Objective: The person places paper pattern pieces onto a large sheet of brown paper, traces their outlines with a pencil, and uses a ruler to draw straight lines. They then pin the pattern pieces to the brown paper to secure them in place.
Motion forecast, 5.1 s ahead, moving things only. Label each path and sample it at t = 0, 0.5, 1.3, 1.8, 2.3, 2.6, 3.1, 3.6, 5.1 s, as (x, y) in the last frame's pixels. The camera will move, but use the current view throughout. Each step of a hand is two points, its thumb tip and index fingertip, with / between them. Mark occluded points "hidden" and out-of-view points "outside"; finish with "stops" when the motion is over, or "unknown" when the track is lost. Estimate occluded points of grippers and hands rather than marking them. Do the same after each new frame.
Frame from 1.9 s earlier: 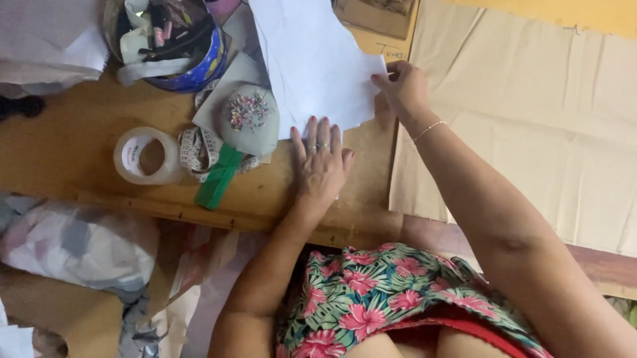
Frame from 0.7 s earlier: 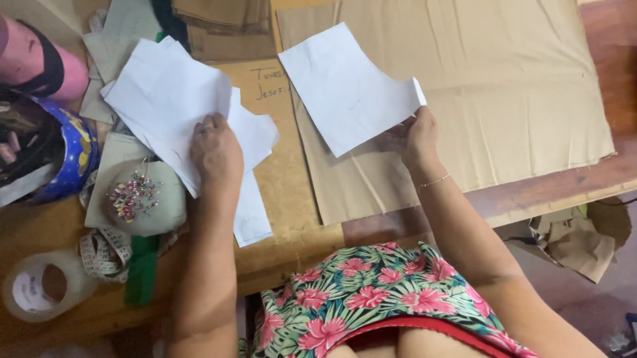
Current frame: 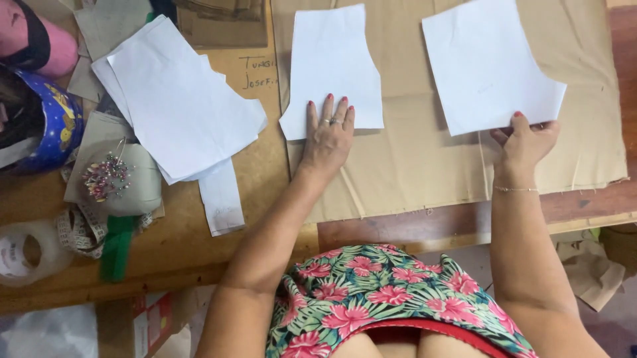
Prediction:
plain white paper pattern piece: (332, 72) (335, 41) (334, 67) (336, 69) (336, 130) (335, 133) (384, 75) (395, 46) (323, 54)
left hand: (340, 127)/(351, 108) (320, 68)/(333, 83) (342, 134)/(347, 123) (335, 120)/(335, 121) (342, 183)/(343, 180) (344, 184)/(344, 182) (350, 146)/(350, 148) (360, 152)/(323, 87) (353, 151)/(337, 96)
right hand: (519, 116)/(533, 119) (517, 87)/(539, 69) (328, 103)/(318, 65) (389, 116)/(397, 101) (383, 165)/(387, 144) (381, 166)/(386, 144) (423, 117)/(431, 96) (435, 85)/(442, 66) (388, 110)/(395, 89)

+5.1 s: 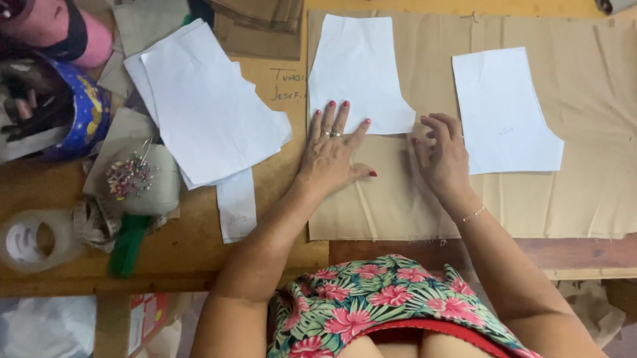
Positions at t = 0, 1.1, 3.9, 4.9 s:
plain white paper pattern piece: (358, 78) (377, 107) (377, 107) (379, 82)
left hand: (375, 174)/(365, 119) (229, 265)/(227, 265) (64, 269)/(72, 260) (411, 117)/(396, 74)
right hand: (415, 139)/(424, 120) (420, 193)/(436, 192) (359, 239)/(354, 223) (435, 130)/(447, 107)

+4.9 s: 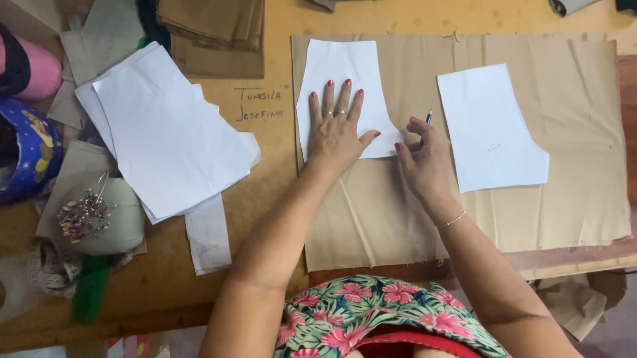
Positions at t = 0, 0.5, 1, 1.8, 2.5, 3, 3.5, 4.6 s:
dark blue pencil: (426, 125) (413, 123) (387, 123) (396, 106) (300, 87) (304, 74) (304, 83) (325, 21)
right hand: (401, 144)/(411, 121) (396, 152)/(398, 127) (376, 149)/(374, 125) (400, 99)/(389, 101) (302, 84)/(300, 87) (305, 73)/(302, 75) (307, 81)/(301, 83) (331, 17)/(331, 19)

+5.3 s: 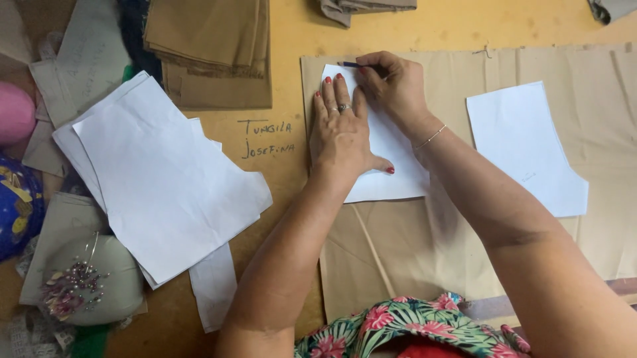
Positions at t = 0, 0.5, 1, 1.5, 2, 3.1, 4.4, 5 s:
dark blue pencil: (356, 66) (353, 66) (387, 69) (424, 69) (418, 95) (410, 110) (449, 146) (179, 345)
left hand: (394, 172)/(356, 86) (393, 173)/(367, 87) (393, 173)/(374, 89) (395, 173)/(375, 89) (390, 176)/(392, 95) (400, 190)/(395, 95) (401, 189)/(393, 96) (352, 230)/(366, 231)
right hand: (362, 70)/(359, 65) (362, 72)/(357, 66) (392, 76)/(388, 70) (432, 77)/(427, 67) (426, 104)/(421, 87) (408, 115)/(407, 100) (454, 151)/(453, 142) (370, 232)/(371, 232)

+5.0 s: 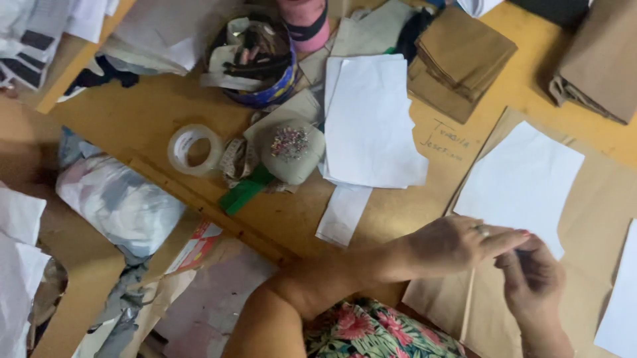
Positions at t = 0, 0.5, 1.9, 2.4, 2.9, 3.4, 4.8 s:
dark blue pencil: (377, 202) (67, 155) hidden hidden hidden hidden hidden
small pink chalk: hidden hidden hidden hidden (458, 322) (511, 341) (567, 236)
left hand: (492, 234)/(524, 231) (68, 155)/(74, 148) (219, 107)/(208, 115) (254, 58)/(256, 56) (348, 108)/(349, 111) (531, 265)/(530, 258) (550, 246)/(569, 185)
right hand: (504, 246)/(505, 246) (408, 284)/(403, 265) (390, 322)/(389, 299) (406, 314)/(401, 300) (460, 320)/(434, 309) (517, 341)/(497, 320) (570, 239)/(567, 239)

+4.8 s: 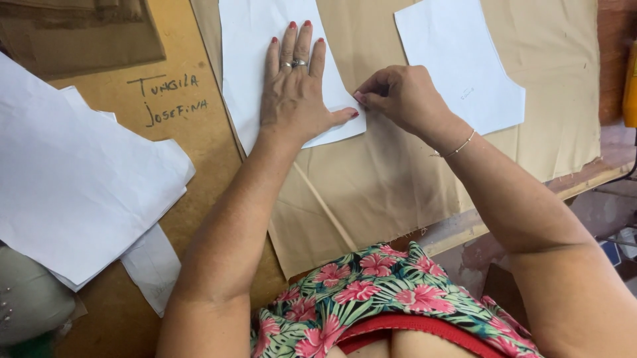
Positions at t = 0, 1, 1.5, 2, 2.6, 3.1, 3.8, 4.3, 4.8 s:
small pink chalk: (357, 96) (339, 65) (326, 28) hidden hidden (325, 41) stops
right hand: (361, 98)/(360, 99) (343, 64)/(343, 70) (330, 27)/(332, 34) outside/(323, 1) (352, 27)/(340, 18) (336, 39)/(328, 38) (330, 40)/(325, 37) (337, 41)/(336, 40) (332, 42)/(327, 37)

